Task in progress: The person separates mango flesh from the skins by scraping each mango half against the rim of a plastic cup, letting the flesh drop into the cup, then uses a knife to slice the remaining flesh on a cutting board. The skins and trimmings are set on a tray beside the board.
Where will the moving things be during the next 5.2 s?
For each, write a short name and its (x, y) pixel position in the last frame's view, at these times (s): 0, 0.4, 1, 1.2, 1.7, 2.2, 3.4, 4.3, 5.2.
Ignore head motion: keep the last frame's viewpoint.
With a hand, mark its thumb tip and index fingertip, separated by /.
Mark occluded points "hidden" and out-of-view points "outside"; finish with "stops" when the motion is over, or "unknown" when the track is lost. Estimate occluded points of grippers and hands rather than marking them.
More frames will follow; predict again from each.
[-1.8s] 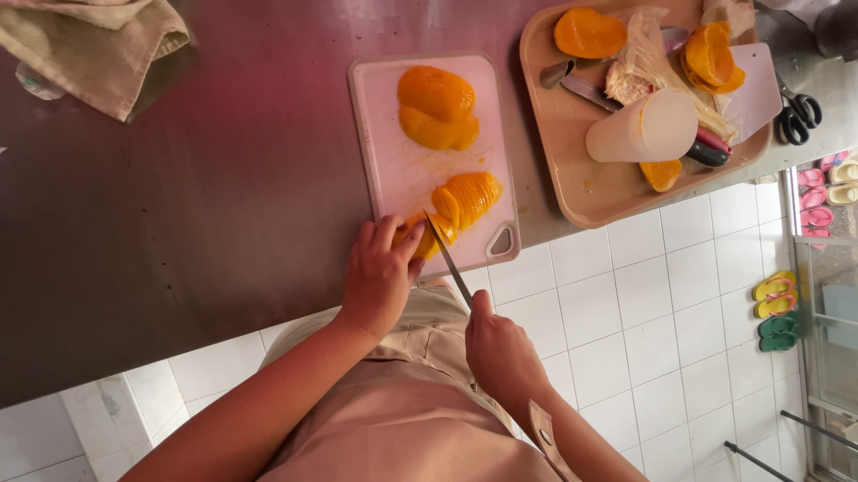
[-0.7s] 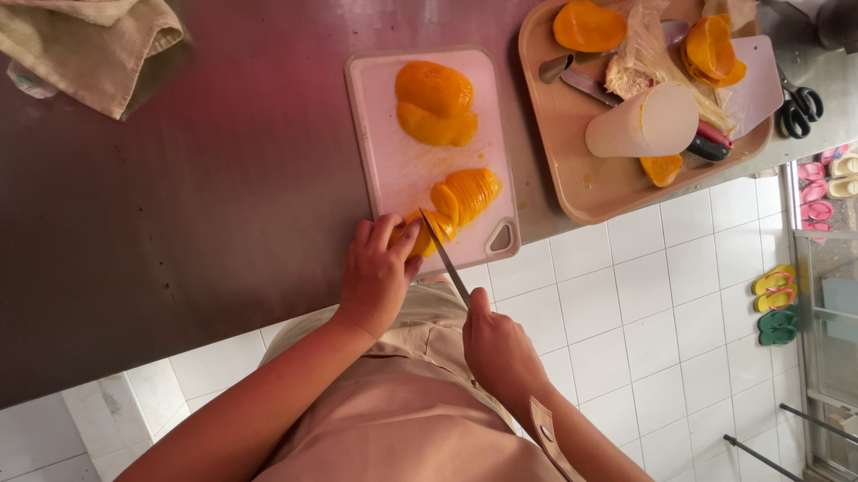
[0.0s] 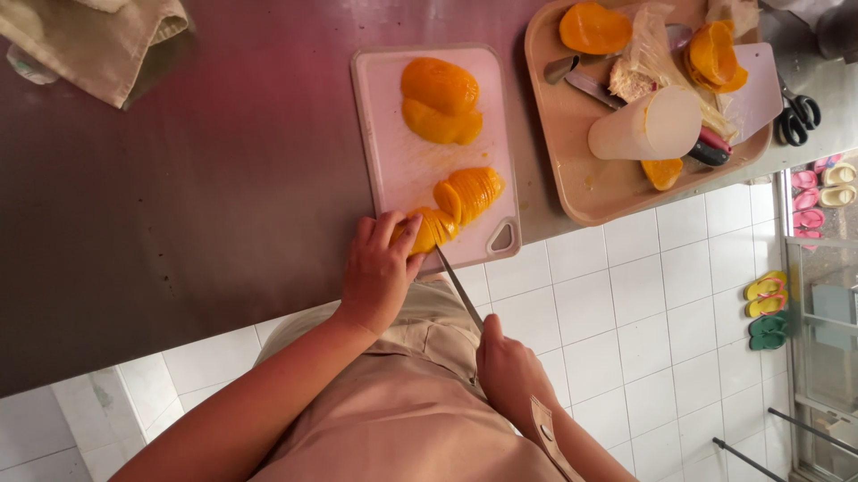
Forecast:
kitchen knife with black handle: (468, 303) (451, 270) (449, 278) (470, 310) (444, 269) (461, 303) (468, 308) (455, 298) (438, 270)
right hand: (483, 342)/(494, 341) (469, 314)/(480, 314) (465, 319)/(473, 309) (484, 350)/(494, 346) (462, 312)/(473, 310) (478, 344)/(485, 335) (481, 349)/(491, 342) (473, 338)/(481, 328) (456, 315)/(464, 301)

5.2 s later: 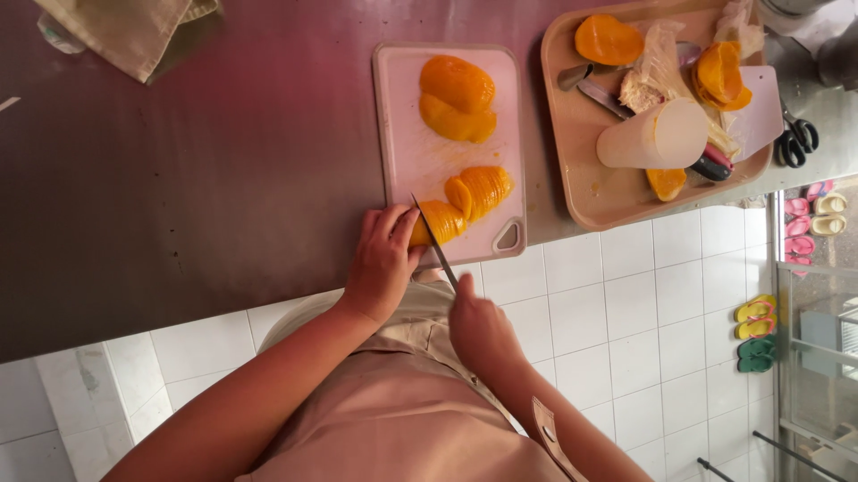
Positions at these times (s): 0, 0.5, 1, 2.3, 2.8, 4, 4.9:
kitchen knife with black handle: (444, 260) (447, 264) (446, 275) (458, 279) (422, 230) (448, 295) (433, 266)
right hand: (460, 305)/(467, 292) (462, 307)/(474, 307) (463, 318)/(472, 310) (473, 321)/(484, 319) (439, 277)/(447, 263) (468, 335)/(473, 323) (451, 314)/(457, 301)

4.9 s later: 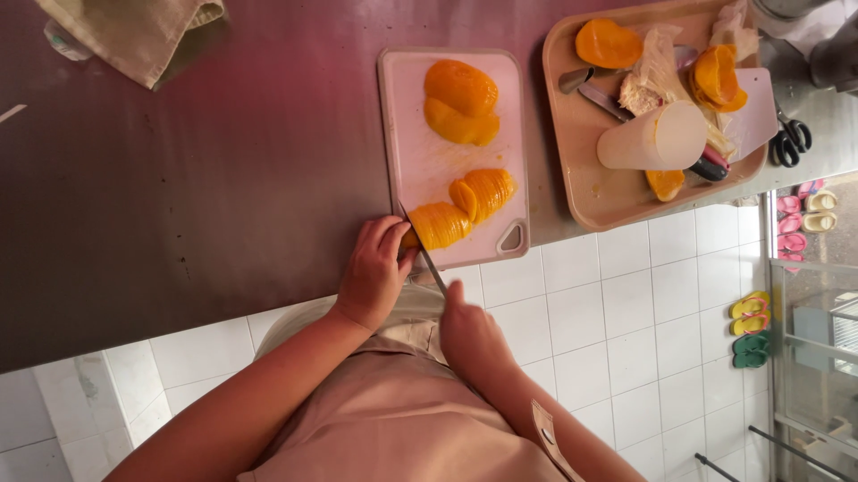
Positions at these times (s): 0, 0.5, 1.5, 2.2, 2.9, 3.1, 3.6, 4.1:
kitchen knife with black handle: (433, 268) (441, 282) (516, 245) (527, 196) (529, 130) (529, 112) (449, 7) (511, 101)
pink cutting board: (453, 158) (453, 158) (458, 157) (446, 132) (431, 117) (437, 118) (441, 129) (422, 120)
left hand: (413, 254)/(406, 223) (412, 254)/(407, 226) (450, 70)/(443, 24) (422, 72)/outside (382, 56)/(313, 18) (385, 79)/(306, 39) (454, 235)/(395, 218) (401, 194)/(436, 163)
right hand: (452, 316)/(458, 302) (457, 325)/(466, 322) (505, 256)/(499, 252) (518, 210)/(518, 209) (527, 147)/(533, 137) (531, 132)/(537, 125) (466, 29)/(469, 25) (498, 133)/(517, 123)

